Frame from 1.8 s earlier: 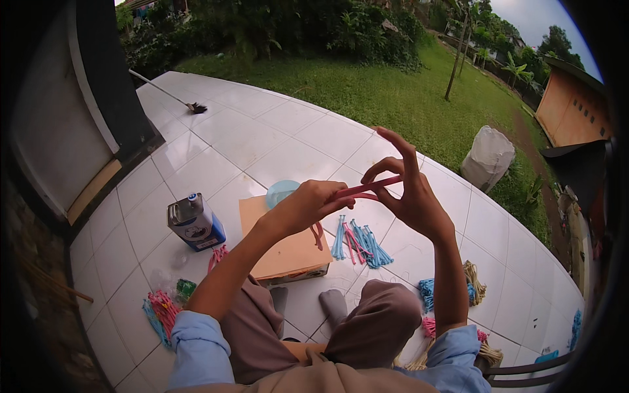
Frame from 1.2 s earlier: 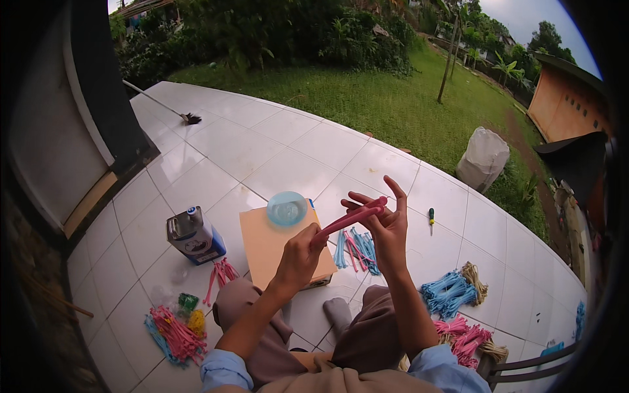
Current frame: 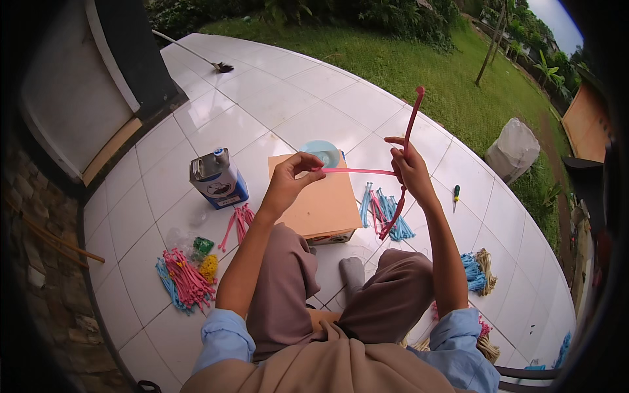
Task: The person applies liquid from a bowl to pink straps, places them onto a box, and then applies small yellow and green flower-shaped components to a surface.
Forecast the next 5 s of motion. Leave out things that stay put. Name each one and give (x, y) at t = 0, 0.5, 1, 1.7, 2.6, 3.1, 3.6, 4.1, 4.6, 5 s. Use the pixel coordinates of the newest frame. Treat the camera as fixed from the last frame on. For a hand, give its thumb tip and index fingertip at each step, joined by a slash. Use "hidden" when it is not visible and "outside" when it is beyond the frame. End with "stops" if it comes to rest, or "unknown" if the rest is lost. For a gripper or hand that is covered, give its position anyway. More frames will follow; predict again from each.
pink sandal straps: (395, 175) (357, 187) (354, 185) (351, 184) (351, 183) (345, 181) (345, 182) (355, 179) (351, 182) (370, 170)
left hand: (321, 173)/(319, 168) (301, 204)/(319, 195) (299, 196)/(315, 188) (297, 200)/(315, 191) (314, 197)/(333, 186) (318, 198)/(334, 186) (319, 197)/(335, 186) (318, 198)/(333, 188) (316, 198)/(330, 187) (322, 177)/(335, 165)
right hand: (392, 150)/(385, 142) (356, 172)/(353, 167) (359, 169)/(357, 165) (348, 166)/(350, 172) (351, 170)/(361, 159) (350, 163)/(327, 155) (355, 170)/(333, 162) (359, 187)/(344, 185) (356, 179)/(364, 159) (375, 163)/(403, 132)

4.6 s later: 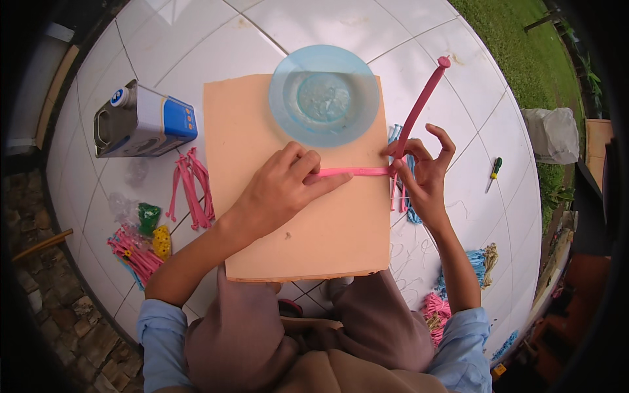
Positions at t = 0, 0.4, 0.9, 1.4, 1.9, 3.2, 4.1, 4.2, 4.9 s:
pink sandal straps: (388, 171) (459, 239) (532, 322) (553, 318) (529, 328) (386, 157) (359, 156) (354, 156) (379, 160)
left hand: (310, 188)/(342, 171) (332, 210)/(384, 227) (541, 347)/(553, 345) (489, 359)/(489, 334) unknown
right hand: (398, 158)/(428, 126) (478, 228)/(552, 165) (584, 279)/(607, 190) (529, 356)/(547, 291) (549, 335)/(550, 303) (388, 170)/(397, 131) (383, 177)/(366, 157) (386, 175)/(362, 157) (383, 169)/(400, 141)

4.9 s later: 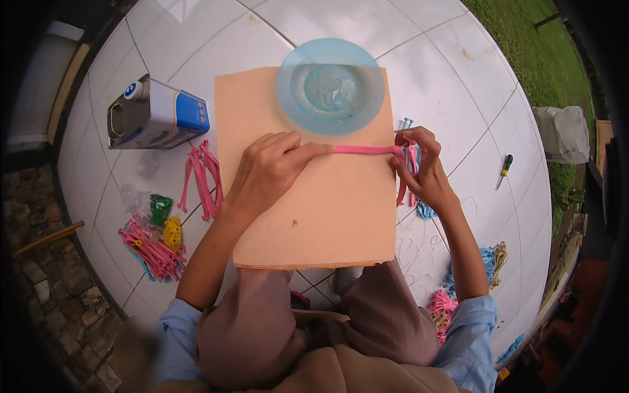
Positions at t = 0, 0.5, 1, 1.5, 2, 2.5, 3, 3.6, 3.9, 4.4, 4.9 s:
pink sandal straps: (383, 150) (474, 229) (95, 206) (213, 174) (203, 176) stops
pink sandal straps: (414, 186) (414, 186) (414, 186) (414, 186) (414, 186) (414, 186) (417, 173) (525, 234) (524, 211) (531, 294) (496, 315)
left hand: (311, 161)/(324, 148) (356, 210)/(351, 208) (136, 259)/(98, 154) (210, 179)/(198, 166) (106, 175)/(117, 162) (427, 187)/(424, 178) (402, 180)/(398, 162) (492, 210)/(525, 199) (516, 205)/(508, 197) (495, 309)/(501, 277) (442, 320)/(448, 296)
right hand: (388, 160)/(404, 131) (495, 254)/(525, 219) unknown

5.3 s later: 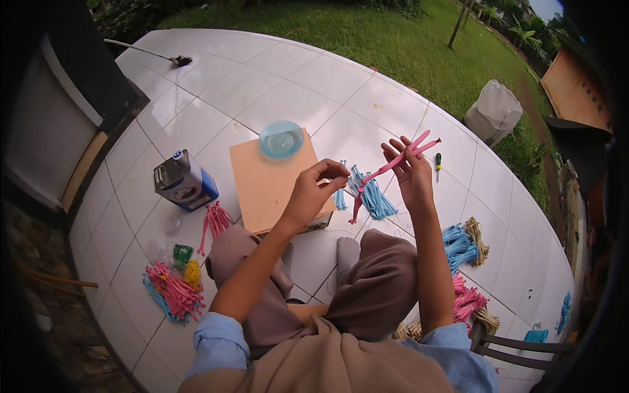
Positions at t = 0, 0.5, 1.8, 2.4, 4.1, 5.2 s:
pink sandal straps: (388, 166) (384, 159) (328, 188) (322, 193) hidden hidden
box with peach board top: (273, 183) (273, 183) (273, 183) (273, 183) (290, 172) (289, 173)
bunch of blue sandal straps: (374, 196) (374, 196) (374, 196) (363, 192) (364, 186) (364, 186)
left hand: (348, 183)/(349, 170) (367, 161)/(370, 161) (337, 198)/(330, 193) (357, 215)/(351, 195) (270, 189)/(258, 187) (192, 277)/(184, 275)
right hand: (412, 145)/(403, 138) (421, 156)/(409, 149) (336, 198)/(341, 182) (371, 212)/(383, 196) (321, 184)/(340, 149) (184, 271)/(181, 257)

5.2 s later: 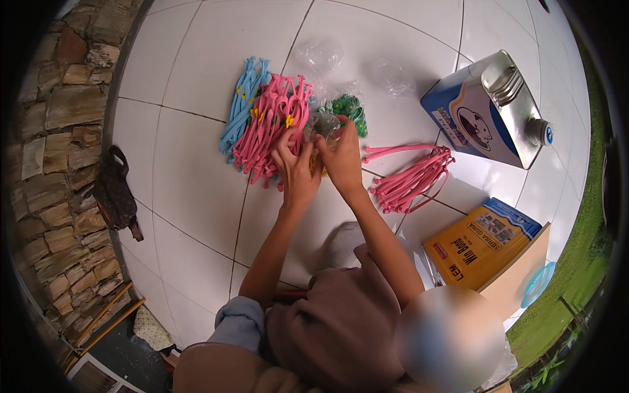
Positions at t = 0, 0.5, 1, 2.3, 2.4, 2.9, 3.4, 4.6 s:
clear bag of yellow flowers: (317, 152) (360, 177) (509, 320) (489, 300) (489, 295) (492, 287) (493, 305) (487, 367)
left hand: (316, 154)/(311, 140) (348, 161)/(327, 137) (528, 303)/(535, 305) (482, 292)/(496, 277) (476, 293)/(493, 277) (489, 275)/(505, 266) (509, 293)/(516, 268) (503, 355)/(511, 341)
right hand: (320, 137)/(340, 118) (374, 183)/(386, 148) (519, 331)/(546, 325) (489, 308)/(512, 305) (482, 307)/(512, 301) (487, 289)/(528, 286) (504, 307)/(539, 311) (495, 352)/(525, 350)

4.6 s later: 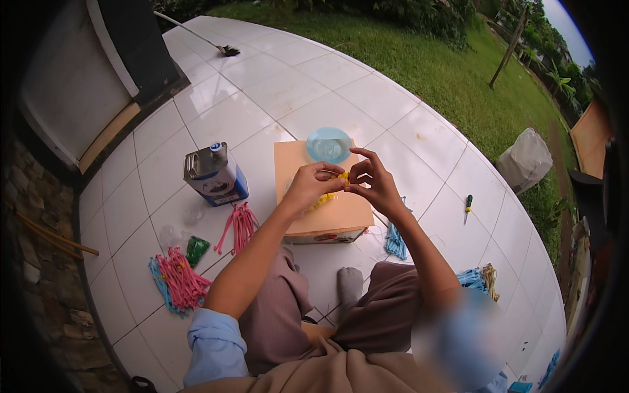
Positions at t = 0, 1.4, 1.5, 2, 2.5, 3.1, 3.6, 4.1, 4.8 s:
small yellow flower: (344, 178) (347, 209) stops
small yellow flower: hidden (344, 183) (344, 183) (351, 187) (349, 201) stops
small yellow flower: hidden hidden hidden (333, 178) (341, 176) (346, 197) stops
small yellow flower: hidden hidden hidden hidden hidden hidden hidden (346, 174) (358, 167)
left hand: (343, 178)/(341, 171) (341, 179)/(340, 177) (341, 179)/(340, 177) (332, 172)/(333, 168) (338, 172)/(336, 170) (335, 175)/(332, 171) (342, 172)/(340, 172) (344, 177)/(343, 171) (331, 172)/(330, 167)
right hand: (346, 187)/(352, 150) (348, 185)/(350, 164) (348, 184)/(352, 165) (357, 182)/(367, 172) (335, 181)/(347, 163) (352, 193)/(359, 179) (338, 180)/(350, 165) (343, 182)/(357, 167) (360, 169)/(373, 164)

